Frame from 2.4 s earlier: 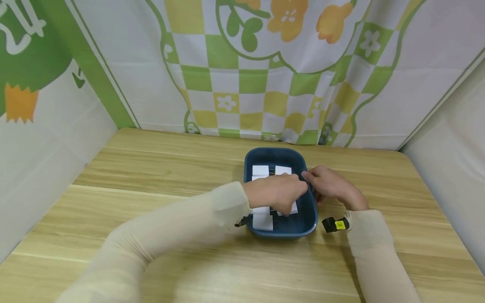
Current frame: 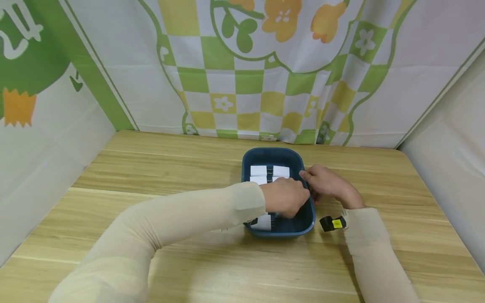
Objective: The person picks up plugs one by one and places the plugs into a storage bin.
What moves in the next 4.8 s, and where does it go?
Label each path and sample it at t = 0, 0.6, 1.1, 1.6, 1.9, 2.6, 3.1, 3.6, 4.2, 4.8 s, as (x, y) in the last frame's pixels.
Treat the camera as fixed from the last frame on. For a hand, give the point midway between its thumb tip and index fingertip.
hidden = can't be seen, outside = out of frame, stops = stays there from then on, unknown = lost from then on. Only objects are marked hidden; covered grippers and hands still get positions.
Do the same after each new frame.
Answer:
white plug adapter: hidden hidden (222, 215) (222, 215) (222, 215) (222, 214) (219, 214) (224, 206) (232, 195) (271, 194)
left hand: (289, 206) (286, 201) (269, 193) (250, 189) (241, 188) (220, 205) (218, 212) (217, 206) (228, 195) (268, 193)

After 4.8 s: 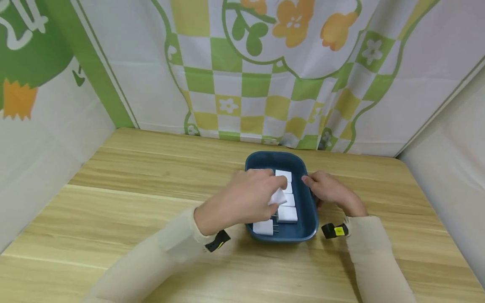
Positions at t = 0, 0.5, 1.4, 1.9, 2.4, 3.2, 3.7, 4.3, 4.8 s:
white plug adapter: (278, 198) (297, 203) (299, 215) (297, 220) (296, 227) hidden hidden (289, 228) (289, 228)
left hand: (273, 197) (291, 200) (293, 210) (293, 216) (292, 222) (294, 227) (294, 227) (286, 216) (271, 181)

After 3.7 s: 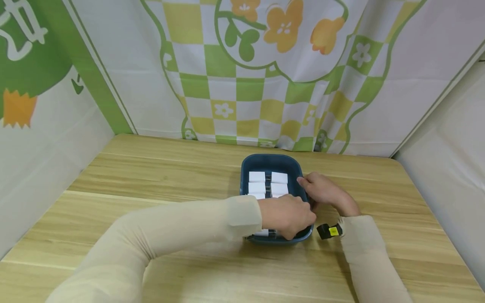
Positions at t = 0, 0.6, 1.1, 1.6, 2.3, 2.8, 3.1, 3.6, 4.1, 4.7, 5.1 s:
left hand: (290, 227) (282, 217) (267, 182) (263, 184) (260, 177) (258, 177) (257, 180) (258, 180) (260, 187) stops

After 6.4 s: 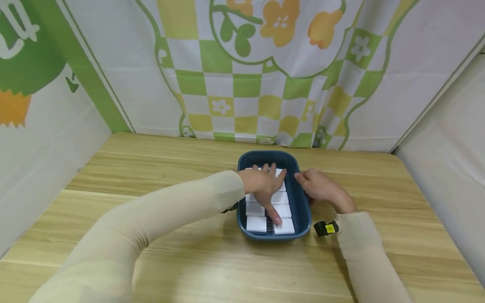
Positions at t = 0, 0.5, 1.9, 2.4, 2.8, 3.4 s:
left hand: (277, 194) (275, 194) (270, 168) (254, 171) (255, 169) (235, 184)

